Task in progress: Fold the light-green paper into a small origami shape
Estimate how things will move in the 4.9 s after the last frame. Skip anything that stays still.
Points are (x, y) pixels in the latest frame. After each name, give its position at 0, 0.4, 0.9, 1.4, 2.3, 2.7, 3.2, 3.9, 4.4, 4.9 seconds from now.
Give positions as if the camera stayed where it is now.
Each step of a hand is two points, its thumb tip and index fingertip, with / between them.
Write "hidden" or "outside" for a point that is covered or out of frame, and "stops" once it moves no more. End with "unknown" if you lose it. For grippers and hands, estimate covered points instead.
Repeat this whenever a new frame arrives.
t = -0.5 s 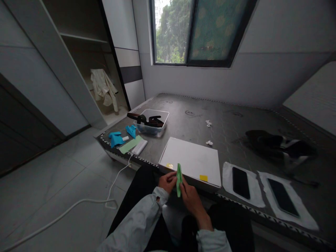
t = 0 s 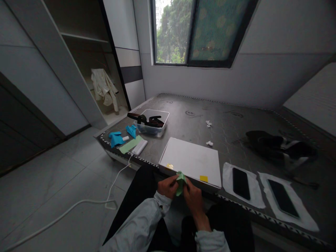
left hand: (177, 181)/(180, 175) (174, 180)/(177, 173) (177, 180)/(177, 172) (176, 180)/(179, 172) (175, 179)/(178, 173) (175, 178)/(175, 171) (173, 180)/(177, 175) (174, 179)/(175, 181) (175, 181)/(179, 177) (177, 181)/(178, 178)
right hand: (184, 183)/(181, 175) (184, 185)/(181, 173) (187, 186)/(181, 174) (187, 187)/(181, 176) (185, 188)/(189, 168) (184, 184)/(182, 175) (184, 185)/(180, 176) (186, 180)/(182, 175) (187, 178)/(187, 174) (184, 186)/(183, 176)

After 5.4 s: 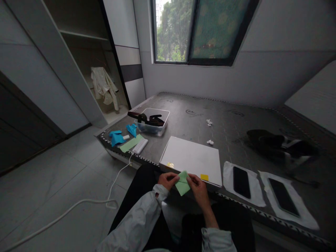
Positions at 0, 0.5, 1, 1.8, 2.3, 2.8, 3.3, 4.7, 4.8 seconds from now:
light-green folded origami paper: (183, 183) (183, 183) (183, 182) (184, 181) (182, 184) (182, 183) (180, 180) (188, 144) (190, 143)
right hand: (188, 178)/(186, 175) (188, 178)/(188, 173) (188, 177)/(188, 173) (188, 177)/(188, 172) (191, 176)/(184, 173) (186, 177)/(183, 178) (188, 184)/(186, 171) (189, 148)/(190, 142) (190, 148)/(190, 143)

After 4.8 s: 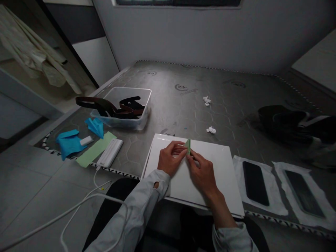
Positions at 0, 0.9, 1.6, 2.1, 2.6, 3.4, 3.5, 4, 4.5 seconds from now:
light-green folded origami paper: (188, 147) (189, 153) (188, 157) (188, 155) (187, 157) (189, 154) (190, 151) (190, 156) (191, 156)
left hand: (187, 151)/(184, 145) (187, 157)/(190, 149) (183, 155)/(189, 149) (182, 155)/(185, 156) (187, 157)/(186, 149) (178, 152)/(182, 146) (177, 151)/(181, 146) (182, 152)/(184, 149) (183, 153)/(184, 147)
right hand: (188, 156)/(187, 145) (189, 158)/(189, 145) (194, 158)/(190, 152) (195, 157)/(190, 152) (192, 156)/(191, 156) (203, 151)/(202, 151) (207, 150)/(207, 149) (201, 152)/(202, 153) (202, 152)/(202, 149)

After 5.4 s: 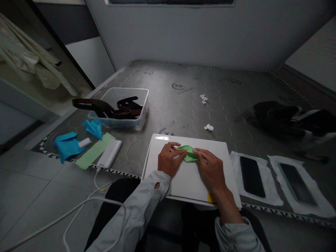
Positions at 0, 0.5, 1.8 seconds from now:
right hand: (196, 153)/(192, 152) (195, 153)/(189, 151) (197, 155)/(194, 158)

